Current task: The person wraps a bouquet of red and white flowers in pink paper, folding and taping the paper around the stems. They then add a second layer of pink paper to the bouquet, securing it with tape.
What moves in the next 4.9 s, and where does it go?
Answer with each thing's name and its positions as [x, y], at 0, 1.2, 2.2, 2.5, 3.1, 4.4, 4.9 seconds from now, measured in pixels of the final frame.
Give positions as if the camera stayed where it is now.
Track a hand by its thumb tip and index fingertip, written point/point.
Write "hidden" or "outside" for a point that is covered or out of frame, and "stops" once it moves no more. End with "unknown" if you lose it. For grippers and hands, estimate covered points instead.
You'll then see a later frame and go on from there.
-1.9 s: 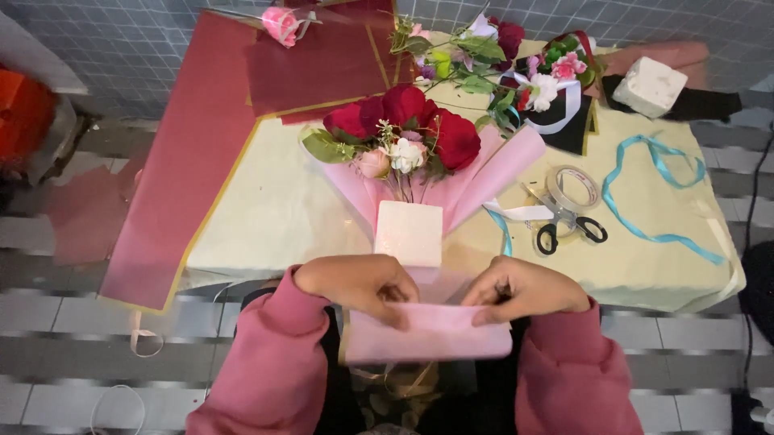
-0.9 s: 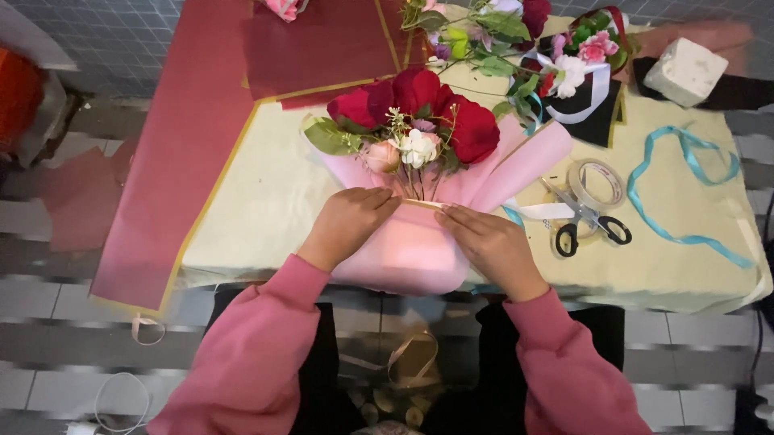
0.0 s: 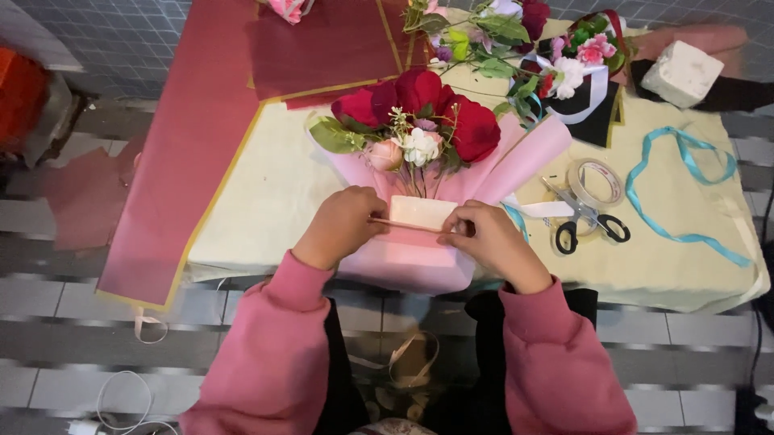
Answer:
pink gold-edged paper sheet: [409, 256] [436, 202] [439, 195] [437, 194] [433, 209] [415, 258] [424, 262]
left hand: [383, 230]/[380, 224] [385, 217]/[389, 204] [402, 235]/[424, 222] [413, 235]/[428, 219] [412, 246]/[415, 248] [413, 224]/[419, 211] [409, 215]/[416, 202]
right hand: [442, 241]/[448, 231] [459, 242]/[451, 218] [434, 241]/[436, 239] [434, 242]/[437, 239] [457, 252]/[447, 243] [433, 242]/[435, 225] [442, 230]/[448, 212]

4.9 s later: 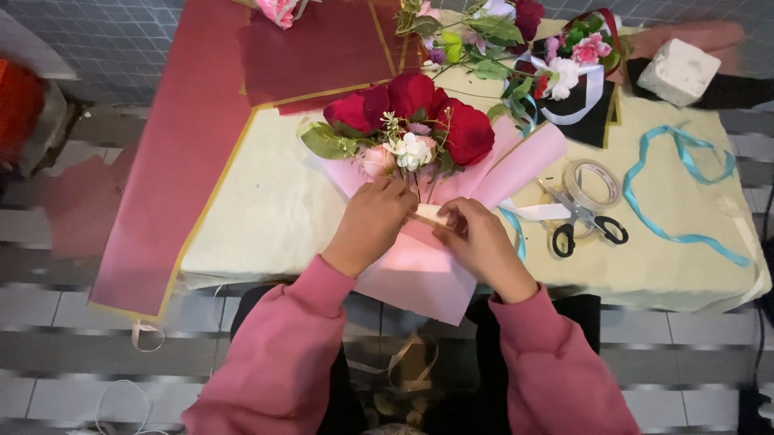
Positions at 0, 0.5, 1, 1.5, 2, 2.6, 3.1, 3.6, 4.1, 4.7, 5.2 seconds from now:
pink gold-edged paper sheet: [418, 268] [419, 268] [412, 261] [416, 263] [439, 180] [428, 201] [435, 195] [434, 195] [430, 193] [433, 190] [419, 297]
left hand: [403, 221]/[410, 207] [404, 235]/[406, 226] [400, 220]/[402, 213] [400, 226]/[404, 216] [424, 201]/[426, 203] [405, 219]/[409, 211] [421, 223]/[427, 215] [416, 227]/[425, 218] [415, 222]/[422, 212] [415, 216]/[419, 210] [406, 262]/[415, 266]
right hand: [437, 236]/[442, 217] [442, 244]/[444, 241] [435, 250]/[429, 214] [434, 244]/[432, 215] [460, 213]/[457, 211] [443, 237]/[432, 215] [441, 231]/[435, 202] [445, 234]/[437, 218] [434, 232]/[434, 222] [441, 221]/[437, 210] [441, 279]/[434, 277]

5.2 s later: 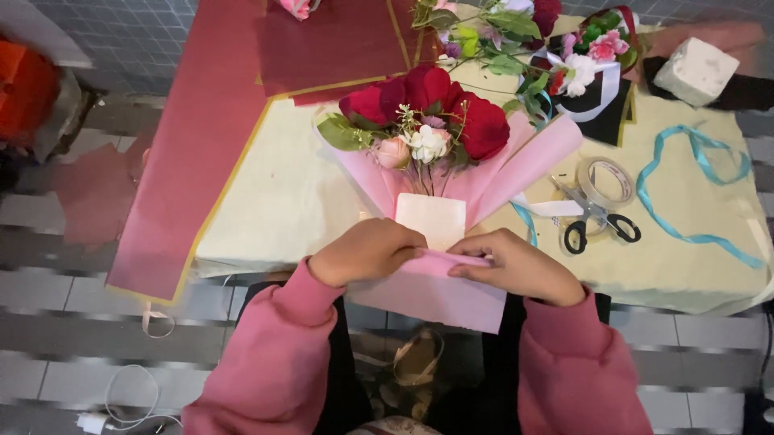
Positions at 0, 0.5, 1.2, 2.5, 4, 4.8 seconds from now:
pink gold-edged paper sheet: [431, 285] [432, 232] [422, 234] [431, 236] [434, 230] [449, 214]
left hand: [418, 251]/[427, 255] [411, 220]/[419, 213] [406, 215]/[417, 210] [417, 228]/[415, 225] [407, 231]/[404, 214] [425, 261]/[419, 242]
right hand: [453, 268]/[446, 266] [457, 226]/[447, 211] [447, 233]/[435, 217] [456, 238]/[457, 225] [460, 236]/[463, 224] [450, 218]/[447, 215]

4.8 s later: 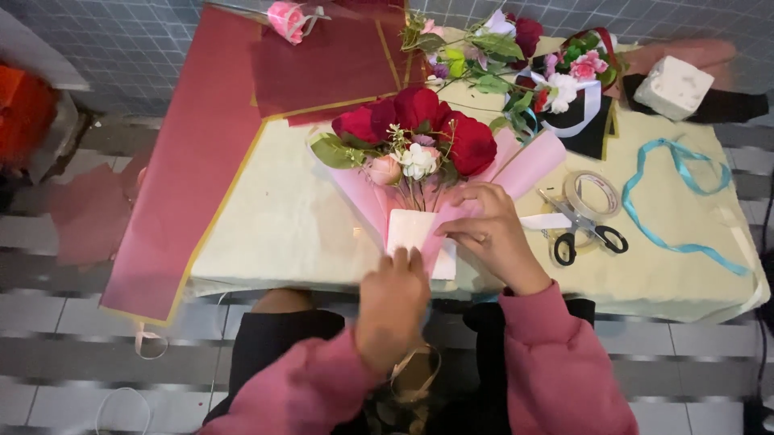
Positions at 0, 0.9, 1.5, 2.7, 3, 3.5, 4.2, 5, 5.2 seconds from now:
pink gold-edged paper sheet: [440, 230] [431, 241] [425, 237] [415, 231] [416, 226] [422, 227] [420, 224] [426, 210] [432, 209]
red and white flower bouquet: [422, 173] [422, 173] [422, 173] [422, 173] [422, 173] [422, 173] [420, 171] [434, 143] [444, 124]
left hand: [418, 276]/[412, 257] [419, 329]/[445, 285] [406, 321]/[439, 271] [392, 299]/[423, 257] [396, 293]/[421, 250] [391, 295]/[396, 246] [409, 292]/[401, 240] [393, 286]/[405, 231] [396, 269]/[406, 225]
right hand: [442, 233]/[438, 231] [477, 217]/[449, 191] [451, 231]/[449, 233] [462, 233]/[432, 218] [433, 262]/[420, 244] [439, 265]/[427, 256] [439, 260]/[448, 266] [444, 257]/[453, 238] [445, 248]/[451, 212]

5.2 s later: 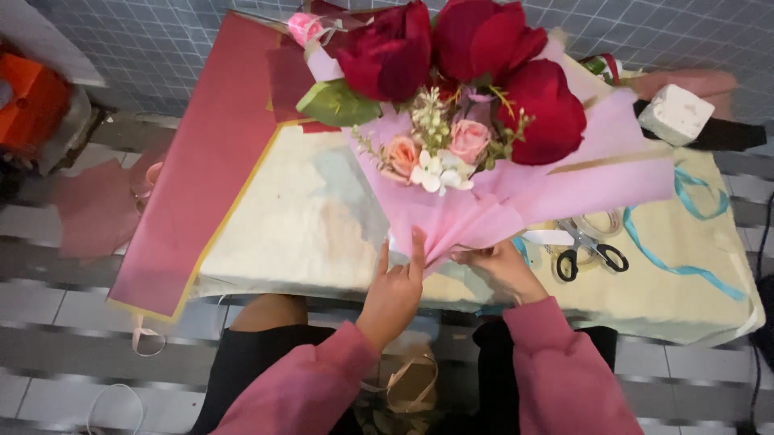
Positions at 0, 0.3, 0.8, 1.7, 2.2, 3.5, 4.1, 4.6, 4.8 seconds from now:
pink gold-edged paper sheet: [443, 220] [445, 225] [445, 226] [468, 228] [458, 190] [461, 246] [465, 211] [457, 209] [460, 203]
left hand: [404, 276]/[417, 234] [401, 272]/[414, 232] [405, 279]/[414, 234] [438, 297]/[442, 244] [449, 252]/[428, 199] [418, 228]/[409, 212] [403, 181]/[400, 191] [440, 208]/[446, 194] [443, 193]/[457, 195]
right hand: [452, 259]/[458, 224] [453, 256]/[458, 221] [450, 256]/[456, 224] [493, 219]/[493, 197] [460, 210]/[456, 205] [519, 239]/[518, 236] [525, 209]/[526, 221] [476, 202]/[479, 194] [466, 205]/[454, 182]

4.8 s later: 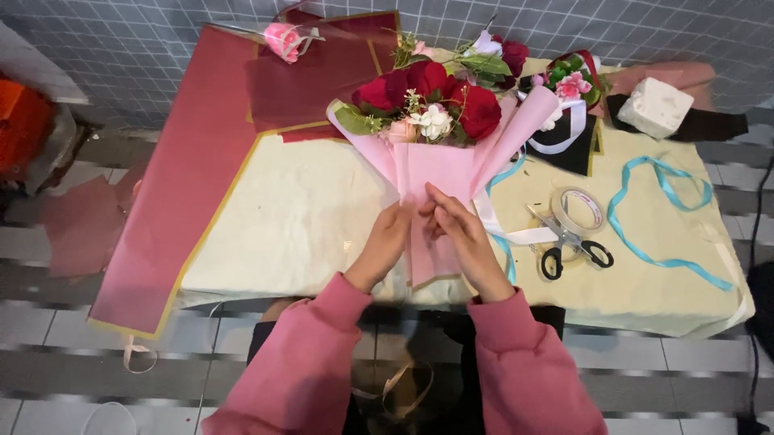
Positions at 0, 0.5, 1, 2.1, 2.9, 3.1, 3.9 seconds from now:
pink gold-edged paper sheet: [435, 208] [427, 273] [456, 214] [441, 201] [442, 205] stops
left hand: [417, 199]/[433, 200] [415, 253]/[426, 257] [388, 183]/[384, 187] [392, 173]/[388, 176] [395, 177]/[392, 162] [394, 172]/[393, 165] [389, 161]/[389, 165]
right hand: [439, 210]/[429, 187] [464, 236]/[466, 237] [498, 208]/[501, 212] [485, 190]/[486, 196] [480, 196]/[484, 191] [485, 190]/[486, 191] [485, 181]/[489, 192]

